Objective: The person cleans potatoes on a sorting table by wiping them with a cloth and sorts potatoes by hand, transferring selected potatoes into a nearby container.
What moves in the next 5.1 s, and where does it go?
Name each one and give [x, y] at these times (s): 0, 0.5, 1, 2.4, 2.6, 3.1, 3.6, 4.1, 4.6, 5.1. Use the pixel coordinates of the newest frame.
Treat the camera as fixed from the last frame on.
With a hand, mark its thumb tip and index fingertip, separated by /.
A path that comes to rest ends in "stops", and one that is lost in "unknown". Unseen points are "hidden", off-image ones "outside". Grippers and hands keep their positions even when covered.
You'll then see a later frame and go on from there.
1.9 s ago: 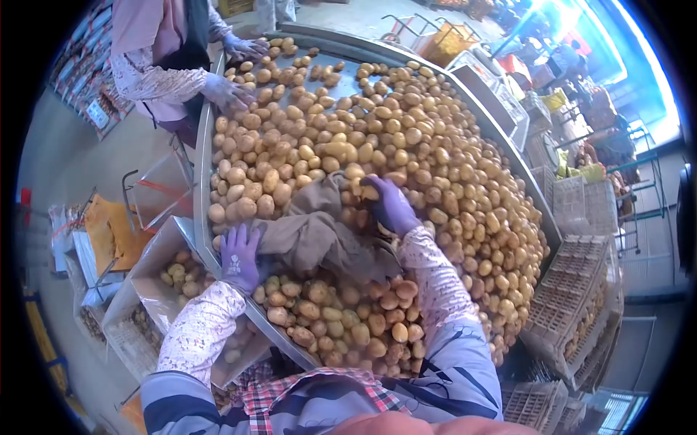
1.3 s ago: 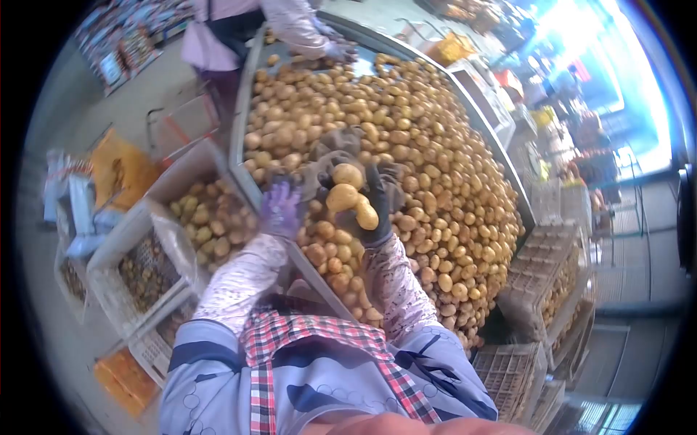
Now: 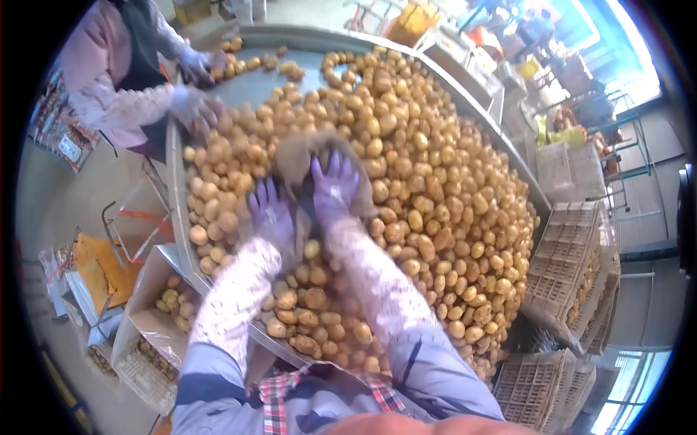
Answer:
gray-brown cloth: [307, 169] [295, 166] [393, 253] [369, 266] [337, 265] [322, 208] [290, 276] [280, 220] stops
left hand: [287, 202]/[280, 183] [287, 199]/[283, 181] [352, 287]/[358, 266] [325, 303]/[329, 288] [287, 294]/[285, 267] [292, 245]/[290, 222] [227, 287]/[223, 269] [233, 281]/[222, 262] [235, 281]/[223, 262] [231, 278]/[219, 258]
right hand: [309, 179]/[312, 159] [309, 172]/[308, 163] [452, 251]/[460, 239] [432, 280]/[437, 267] [391, 271]/[397, 257] [363, 196]/[361, 185] [320, 303]/[324, 277] [264, 146]/[264, 131] [296, 130]/[299, 125] [386, 241]/[379, 223]

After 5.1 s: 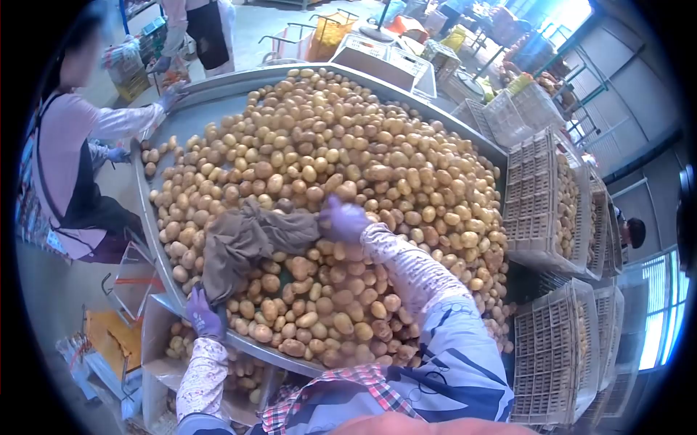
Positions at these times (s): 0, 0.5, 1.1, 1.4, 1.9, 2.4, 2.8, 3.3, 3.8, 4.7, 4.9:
gray-brown cloth: [251, 239] [251, 239] [264, 243] [296, 259] [284, 256] [302, 273] [293, 275] [289, 272] [337, 282] [312, 194] [323, 231]
round yellow potato: hidden hidden [381, 277] [367, 293] [342, 322] [279, 331] hidden hidden hidden hidden [286, 336]
left hand: [216, 303]/[200, 288] [216, 300]/[202, 283] [297, 304]/[280, 287] [337, 317]/[341, 301] [326, 318]/[312, 302] [263, 314]/[280, 306] [296, 317]/[299, 302] [300, 325]/[293, 308] [288, 347]/[279, 331] [289, 324]/[287, 318] [292, 322]/[291, 314]
right hand: [333, 231]/[323, 218] [388, 179]/[386, 170] [390, 292]/[380, 260] [346, 321]/[351, 297] [346, 340]/[341, 304] [334, 312]/[341, 288] [311, 341]/[315, 337] [311, 342]/[304, 334] [379, 331]/[388, 325] [308, 269]/[312, 262] [393, 282]/[391, 275]

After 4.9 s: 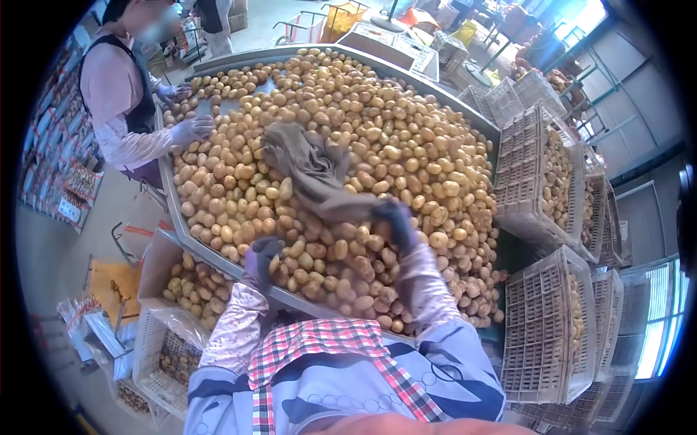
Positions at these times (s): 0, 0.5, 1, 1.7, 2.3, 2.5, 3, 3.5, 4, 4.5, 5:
gray-brown cloth: [316, 172] [414, 205] [339, 158] [293, 199] [293, 199] [293, 199] [293, 199] [293, 199] [290, 196] [286, 153] [332, 178]
round yellow potato: [273, 262] [243, 250] [249, 251] [251, 252] [243, 236] [270, 236] [278, 262] hidden hidden hidden hidden
pair of brownish potatoes: hidden hidden hidden hidden [369, 195] [370, 212] [328, 235] [324, 240] [288, 251] [293, 228] [285, 222]
left hand: [280, 248]/[280, 242] [255, 251]/[241, 233] [259, 248]/[245, 232] [263, 251]/[250, 235] [238, 224]/[253, 224] [261, 228]/[278, 220] [290, 265]/[286, 237] [195, 267]/[191, 257] [272, 235]/[296, 235] [293, 215]/[301, 213] [299, 219]/[298, 214]
right hand: [373, 214]/[372, 209] [450, 201]/[455, 192] [348, 146]/[354, 145] [324, 131]/[333, 122] [364, 196]/[358, 180] [365, 207]/[357, 191] [327, 224]/[316, 207] [327, 240]/[322, 222] [308, 225]/[309, 201] [302, 139]/[299, 126] [390, 180]/[389, 171]

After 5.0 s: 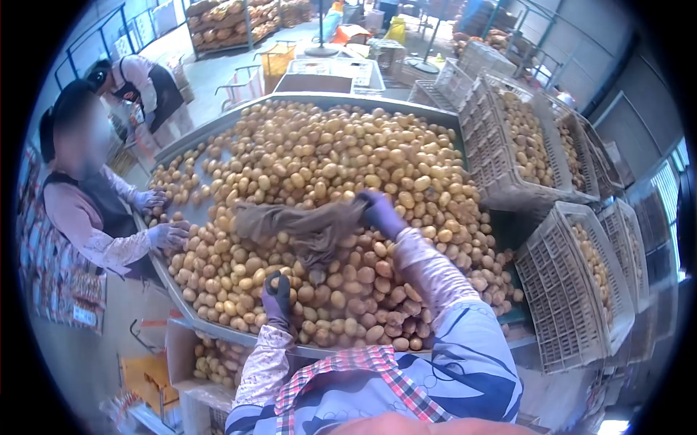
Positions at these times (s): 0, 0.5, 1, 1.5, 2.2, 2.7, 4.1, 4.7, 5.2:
gray-brown cloth: [307, 226] [381, 196] [371, 204] [314, 219] [418, 225] [386, 205] [277, 197] [275, 193] [316, 222]
pair of brownish potatoes: [274, 284] [272, 313] hidden hidden hidden hidden hidden hidden hidden
oblong yellow potato: hidden hidden hidden hidden hidden hidden hidden [245, 215] [230, 260]
left hand: [286, 277]/[284, 273] [282, 313]/[270, 294] [273, 321]/[265, 308] [277, 322]/[269, 310] [274, 321]/[267, 310] [271, 320]/[264, 309] [239, 196]/[232, 187] [251, 219]/[243, 203] [225, 260]/[230, 244]
right hand: [356, 213]/[352, 205] [407, 137]/[416, 130] [359, 156]/[369, 144] [281, 226]/[279, 217] [443, 204]/[456, 187] [369, 170]/[377, 162] [248, 171]/[244, 162] [268, 182]/[280, 177] [308, 230]/[306, 211]

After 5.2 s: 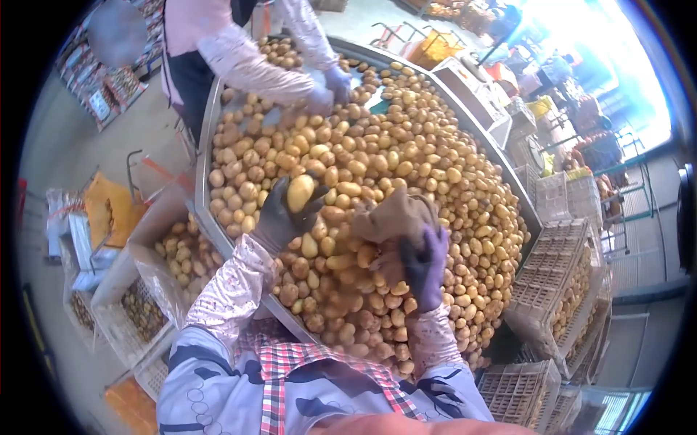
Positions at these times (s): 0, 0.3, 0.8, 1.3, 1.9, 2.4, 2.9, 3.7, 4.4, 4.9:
gray-brown cloth: [395, 223] [352, 198] [357, 175] [362, 263] [399, 233] [367, 184] [370, 162] [370, 228] [379, 205] [431, 121]
oblong yellow potato: [300, 192] [311, 185] [270, 214] hidden hidden hidden hidden hidden hidden hidden
left hand: [297, 190]/[311, 177] [308, 187]/[315, 163] [273, 215]/[265, 189] [337, 285]/[326, 247] [222, 264]/[204, 242] [338, 190]/[362, 165] [343, 165]/[356, 141] [343, 245]/[355, 211] [351, 218]/[366, 199] [424, 110]/[421, 84]
right hand: [403, 238]/[417, 221] [347, 181]/[376, 160] [369, 173]/[372, 164] [348, 285]/[368, 269] [408, 246]/[438, 232] [359, 191]/[368, 171] [365, 161]/[371, 145] [392, 232]/[390, 211] [403, 210]/[403, 202] [457, 106]/[463, 97]

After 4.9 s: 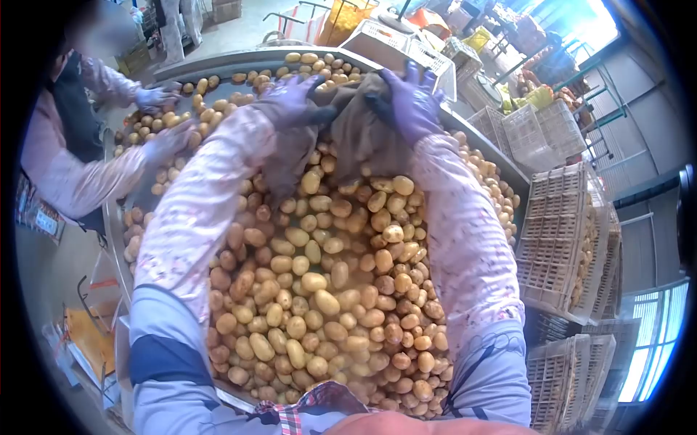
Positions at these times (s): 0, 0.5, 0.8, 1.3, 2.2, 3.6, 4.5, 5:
gray-brown cloth: [346, 125] [332, 118] [322, 165] [312, 255] [286, 173] [298, 163] [300, 300] [269, 222]
left hand: [330, 114]/[317, 75] [321, 128]/[312, 108] [308, 190]/[305, 166] [284, 293]/[286, 261] [265, 200]/[270, 179] [281, 183]/[276, 153] [290, 334]/[289, 301] [271, 227]/[254, 202]
right hand: [377, 90]/[382, 70] [341, 119]/[355, 98] [343, 177]/[346, 156] [340, 290]/[335, 261] [313, 198]/[313, 175] [324, 159]/[324, 137] [319, 309]/[305, 284] [283, 206]/[283, 179]

